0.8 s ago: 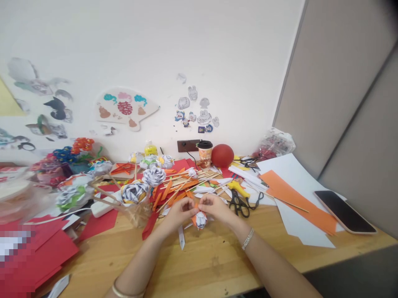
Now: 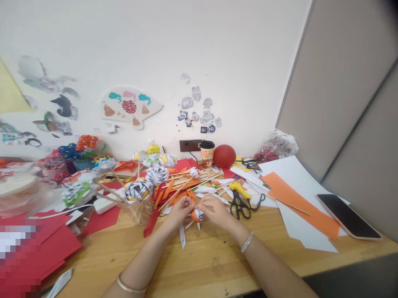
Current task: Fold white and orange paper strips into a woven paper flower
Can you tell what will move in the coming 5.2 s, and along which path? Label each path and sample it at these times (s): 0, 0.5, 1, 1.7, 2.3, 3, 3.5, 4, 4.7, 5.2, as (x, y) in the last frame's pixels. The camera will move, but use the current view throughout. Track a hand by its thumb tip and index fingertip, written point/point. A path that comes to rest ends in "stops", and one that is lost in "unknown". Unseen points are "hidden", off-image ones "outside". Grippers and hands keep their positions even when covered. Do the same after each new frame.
white and orange woven paper flower: (198, 214) (203, 218) (203, 225) (200, 226) (200, 227) (202, 223) (201, 224) stops
left hand: (198, 204)/(192, 206) (202, 208)/(198, 210) (203, 215)/(198, 215) (200, 217)/(195, 217) (199, 219)/(196, 218) (197, 221)/(198, 215) (198, 214)/(199, 212) (200, 212)/(195, 216) stops
right hand: (199, 206)/(195, 212) (201, 208)/(200, 206) (200, 215)/(202, 213) (200, 217)/(202, 214) (198, 219)/(202, 215) (199, 217)/(201, 212) stops

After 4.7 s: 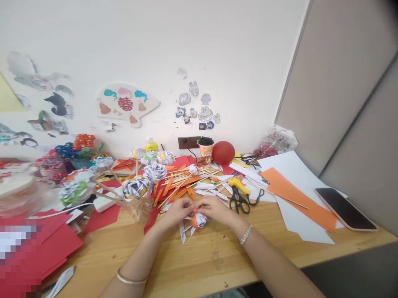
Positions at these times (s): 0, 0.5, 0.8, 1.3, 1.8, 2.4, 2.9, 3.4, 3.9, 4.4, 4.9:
white and orange woven paper flower: (199, 219) (198, 220) (199, 220) (200, 221) (197, 219) (196, 217) (195, 214) (197, 198) (197, 195) (195, 195) (190, 192)
left hand: (198, 206)/(195, 211) (199, 206)/(195, 210) (197, 208)/(195, 211) (196, 208)/(194, 212) (196, 206)/(193, 210) (192, 204)/(192, 209) (192, 202)/(191, 207) (192, 193)/(194, 186) (197, 198)/(199, 189) (197, 197)/(199, 191) (191, 194)/(188, 187)
right hand: (198, 211)/(194, 211) (198, 211)/(194, 211) (198, 211)/(195, 212) (199, 212)/(197, 213) (197, 210)/(193, 211) (195, 212)/(191, 213) (193, 222)/(192, 212) (197, 205)/(195, 190) (199, 202)/(196, 187) (197, 205)/(195, 187) (199, 200)/(201, 184)

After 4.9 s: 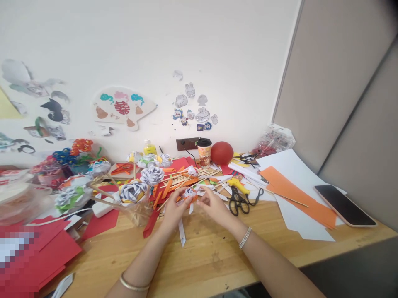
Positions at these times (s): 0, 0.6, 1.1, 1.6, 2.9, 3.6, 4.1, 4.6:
white and orange woven paper flower: (189, 195) (187, 201) (187, 201) (188, 201) stops
left hand: (190, 196)/(187, 189) (195, 200)/(191, 194) (195, 202)/(191, 196) (196, 204)/(192, 195) (195, 202)/(197, 193) (197, 207)/(195, 198) (196, 201)/(196, 196) (196, 201)/(196, 199)
right hand: (198, 202)/(199, 186) (200, 203)/(199, 208) (201, 202)/(198, 204) (200, 201)/(197, 201) (199, 205)/(194, 205) stops

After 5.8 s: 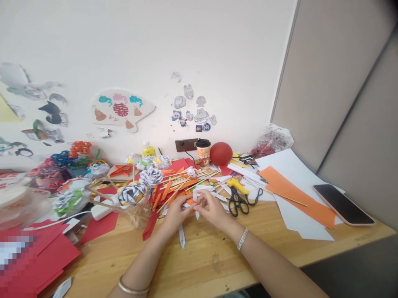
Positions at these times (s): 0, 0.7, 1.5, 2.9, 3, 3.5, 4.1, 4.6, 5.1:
left hand: (196, 205)/(196, 198) (196, 204)/(197, 198) (196, 208)/(197, 195) (196, 203)/(193, 196) (196, 203)/(193, 197) (194, 204)/(193, 196) (196, 210)/(198, 193) (196, 208)/(196, 190) (187, 195)/(188, 189)
right hand: (196, 206)/(196, 195) (199, 206)/(195, 207) (198, 202)/(196, 201) (193, 210)/(194, 193) (194, 211)/(193, 194) (193, 210)/(192, 195) (199, 197)/(196, 196) (200, 196)/(198, 197) (201, 195)/(197, 194)

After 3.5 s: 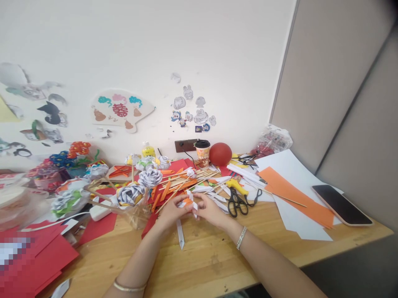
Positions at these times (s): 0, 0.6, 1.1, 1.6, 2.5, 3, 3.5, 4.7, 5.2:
white and orange woven paper flower: (188, 204) (192, 205) (194, 202) (193, 201) (194, 207) (194, 208) (197, 210) (196, 213) (198, 223)
left hand: (193, 205)/(192, 197) (195, 211)/(197, 193) (195, 208)/(195, 190) (186, 196)/(188, 190) (191, 202)/(191, 196) (189, 199)/(191, 191) (193, 202)/(194, 199) (193, 203)/(192, 207) (197, 211)/(195, 212)
right hand: (192, 211)/(191, 196) (198, 198)/(195, 196) (199, 196)/(197, 198) (200, 195)/(196, 195) (200, 198)/(198, 194) (200, 198)/(198, 196) (199, 201)/(197, 199) (196, 207)/(190, 208) (196, 213)/(196, 215)

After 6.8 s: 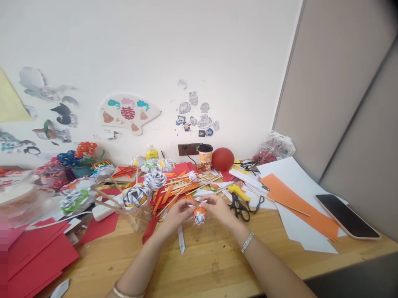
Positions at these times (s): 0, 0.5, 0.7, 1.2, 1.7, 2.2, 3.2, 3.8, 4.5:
white and orange woven paper flower: (200, 215) (201, 218) (201, 221) (200, 228) (198, 226) (197, 221) (199, 228) (199, 233) (197, 231)
left hand: (196, 207)/(195, 206) (200, 211)/(201, 207) (200, 213)/(197, 212) (199, 217)/(196, 217) (198, 210)/(195, 213) (197, 206)/(195, 210) (200, 216)/(199, 216) (201, 220)/(197, 220) (197, 218)/(194, 222)
right hand: (201, 204)/(200, 200) (199, 207)/(199, 205) (198, 209)/(201, 209) (198, 217)/(198, 214) (197, 214)/(198, 210) (201, 208)/(197, 207) (199, 216)/(201, 213) (197, 223)/(200, 219) (195, 220)/(199, 218)

